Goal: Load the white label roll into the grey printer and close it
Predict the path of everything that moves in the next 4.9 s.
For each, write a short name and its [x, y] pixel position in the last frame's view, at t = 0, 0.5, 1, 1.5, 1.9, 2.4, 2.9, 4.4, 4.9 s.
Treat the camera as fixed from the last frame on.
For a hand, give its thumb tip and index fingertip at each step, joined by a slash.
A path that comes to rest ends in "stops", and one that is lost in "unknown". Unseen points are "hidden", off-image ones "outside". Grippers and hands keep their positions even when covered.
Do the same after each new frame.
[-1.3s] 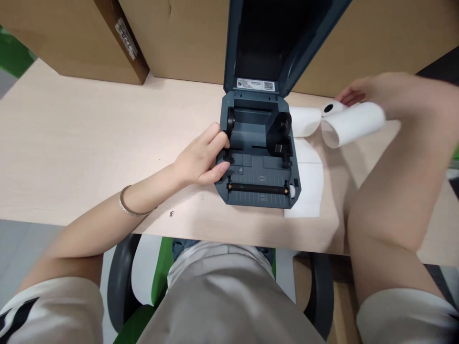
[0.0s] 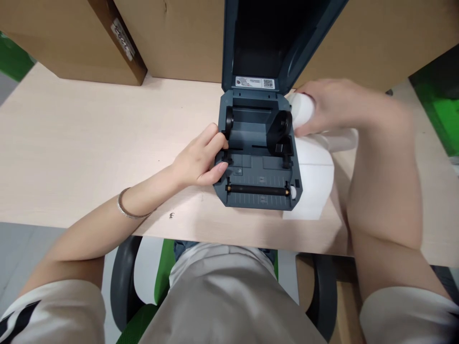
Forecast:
grey label printer with hinged lid: [258, 134] [258, 134] [258, 134] [258, 134] [258, 134] [258, 134] [258, 134] [259, 102] [267, 90]
large white label roll: [302, 109] [281, 112] [257, 116] [250, 128] [255, 127] stops
left hand: [226, 170]/[230, 151] [226, 169]/[230, 153] [227, 169]/[230, 153] [227, 169]/[229, 154] [225, 169]/[230, 153] [225, 164]/[231, 154] [224, 166]/[232, 150] [246, 214]/[254, 215] [241, 236]/[233, 236]

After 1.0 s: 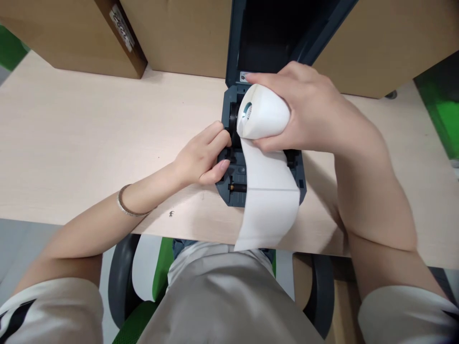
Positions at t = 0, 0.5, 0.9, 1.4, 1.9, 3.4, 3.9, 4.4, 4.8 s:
grey label printer with hinged lid: [261, 96] [261, 96] [261, 96] [261, 96] [261, 96] [263, 99] [272, 86] [278, 136] [275, 140]
large white label roll: [264, 113] [254, 125] [260, 124] stops
left hand: [230, 167]/[233, 151] [231, 168]/[232, 152] [229, 168]/[233, 151] [228, 163]/[234, 153] [227, 164]/[236, 148] [248, 214]/[256, 215] [242, 236]/[235, 236] [241, 195]/[245, 171] [245, 211]/[258, 203]
right hand: [257, 140]/[245, 79] [248, 144]/[243, 108] [228, 163]/[243, 133] [209, 213]/[237, 154] [212, 230]/[241, 170] [363, 20]/[298, 17] outside/[284, 29] [311, 158]/[270, 75] [304, 157]/[266, 87]

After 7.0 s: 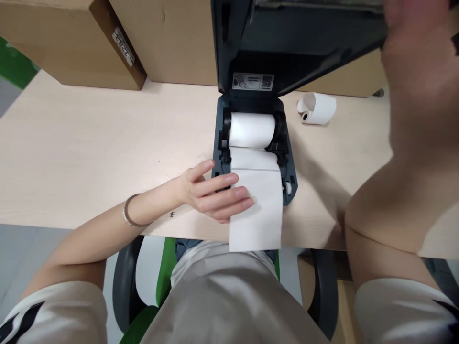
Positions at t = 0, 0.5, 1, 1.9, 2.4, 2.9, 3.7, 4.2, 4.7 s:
large white label roll: [252, 130] [252, 130] [252, 130] [250, 131] [254, 118] [348, 58] [292, 108] [296, 108] [296, 108]
small white paper roll: [317, 108] [317, 108] [317, 108] [317, 108] [317, 108] [317, 108] [319, 106] [321, 105] [356, 66]
left hand: [234, 226]/[248, 206] [224, 175]/[233, 140] [214, 168]/[231, 147] [220, 157]/[227, 153] [220, 157]/[227, 152] stops

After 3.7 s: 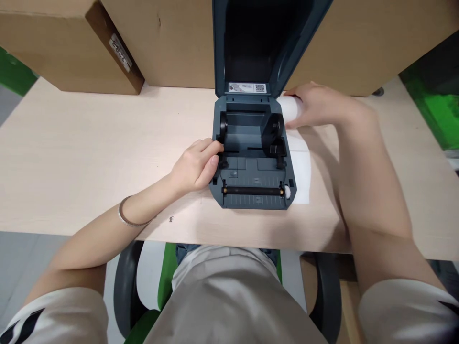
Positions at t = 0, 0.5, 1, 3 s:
small white paper roll: [316, 108] [318, 107] [352, 68] [245, 151]
right hand: [284, 125]/[283, 102] [309, 107]/[317, 112] [330, 92]/[339, 77] [274, 205]/[253, 211]

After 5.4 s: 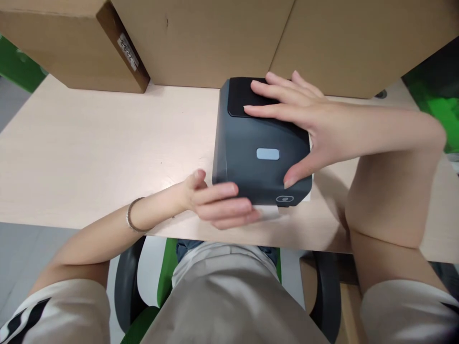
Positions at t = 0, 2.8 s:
grey label printer with hinged lid: [264, 141] [254, 132]
right hand: [277, 169]/[246, 105] [275, 83]/[267, 70]

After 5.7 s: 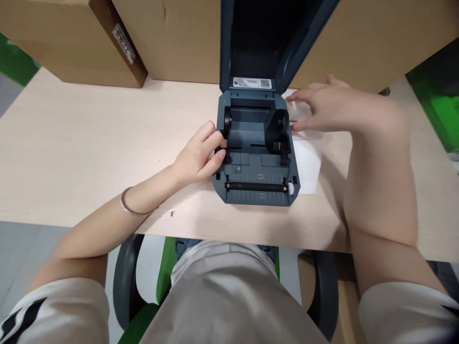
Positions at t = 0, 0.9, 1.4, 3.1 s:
large white label roll: [298, 109] [314, 89] [300, 95] [253, 128]
right hand: [286, 126]/[284, 103] [304, 116]/[313, 78] [280, 132]/[275, 83] [208, 210]/[231, 155]

